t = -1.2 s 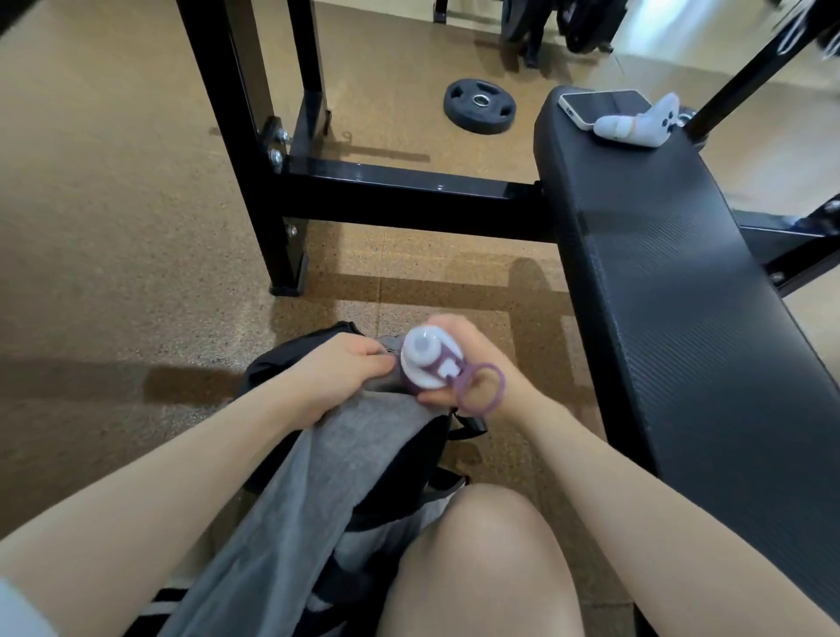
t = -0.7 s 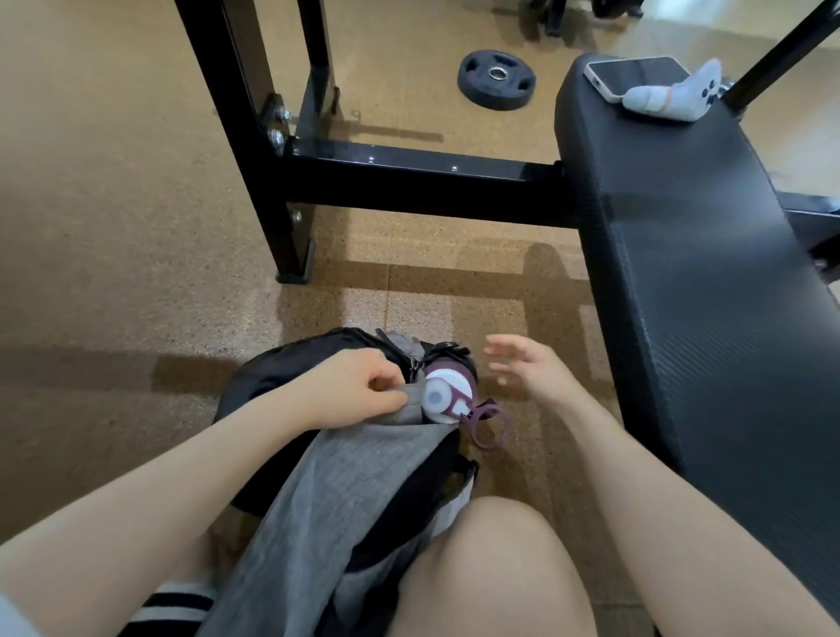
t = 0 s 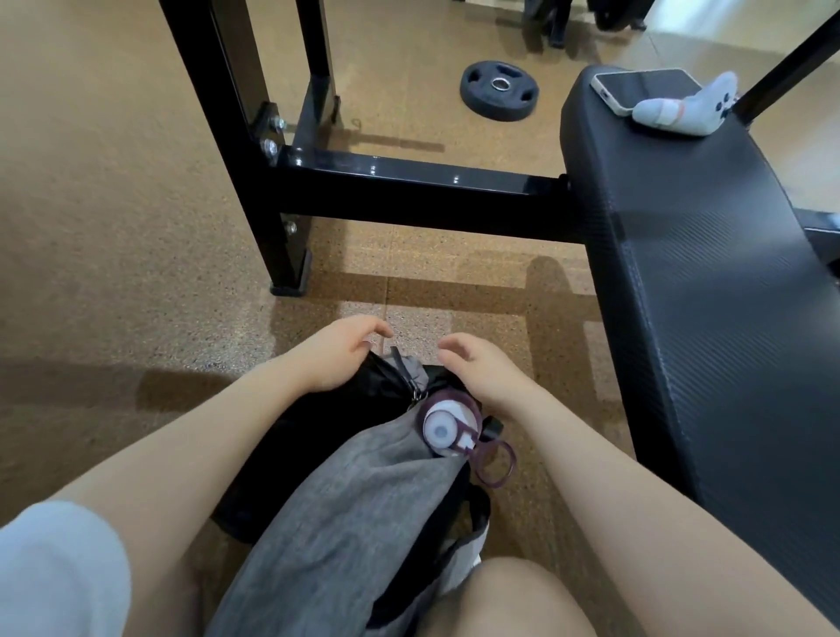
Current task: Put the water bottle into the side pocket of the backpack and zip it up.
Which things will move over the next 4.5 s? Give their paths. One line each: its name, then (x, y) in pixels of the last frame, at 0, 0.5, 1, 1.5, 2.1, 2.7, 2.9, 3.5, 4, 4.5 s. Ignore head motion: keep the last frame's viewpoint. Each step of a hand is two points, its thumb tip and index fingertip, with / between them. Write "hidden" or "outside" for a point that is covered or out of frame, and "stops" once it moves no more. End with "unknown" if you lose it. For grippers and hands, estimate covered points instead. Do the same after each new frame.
gray and black backpack: (352, 493) (351, 502) (339, 510) (350, 507) (365, 501) (361, 523) (360, 530) (370, 503) (374, 488) (379, 487)
left hand: (363, 341)/(391, 331) (370, 392)/(350, 377) (330, 378)/(331, 358) (381, 368)/(377, 329) (321, 368)/(330, 355) (344, 380)/(351, 364) (373, 393)/(386, 377) (409, 453)/(414, 441) (381, 387)/(369, 381) (455, 330)/(448, 263)
right hand: (436, 351)/(432, 345) (410, 393)/(413, 392) (459, 381)/(449, 384) (522, 332)/(498, 336) (495, 374)/(500, 393) (528, 343)/(544, 375) (525, 351)/(558, 378) (524, 337)/(549, 383) (537, 354)/(544, 381) (480, 314)/(506, 358)

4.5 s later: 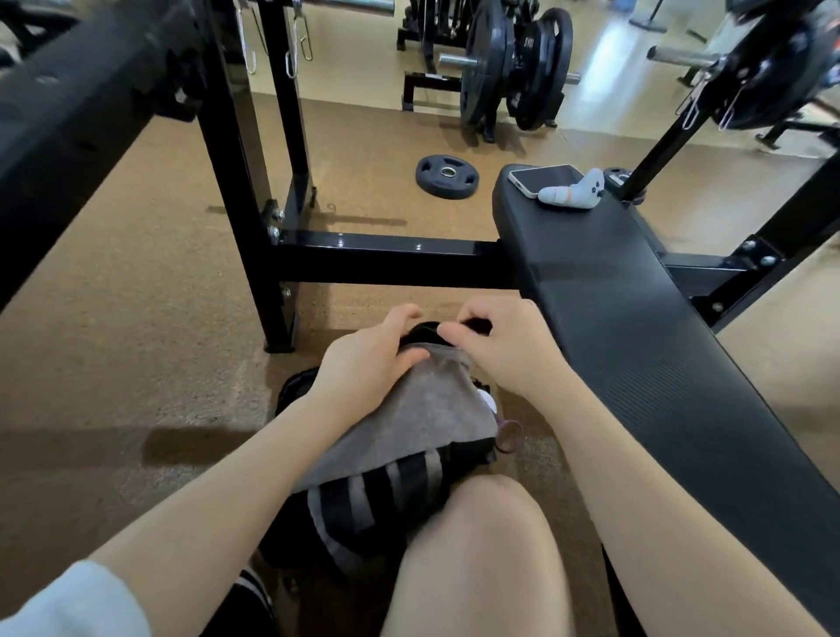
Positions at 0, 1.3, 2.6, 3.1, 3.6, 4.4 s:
gray and black backpack: (387, 447) (385, 430) (396, 397) (337, 361) (352, 418) (385, 293)
left hand: (428, 340)/(420, 298) (315, 345)/(331, 354) (297, 314)/(302, 305) (368, 368)/(327, 298) (335, 346)/(320, 310) (318, 224)/(313, 224)
right hand: (443, 324)/(460, 348) (442, 326)/(425, 291) (418, 274)/(416, 288) (401, 241)/(393, 229) (432, 337)/(424, 305) (437, 207)/(435, 197)

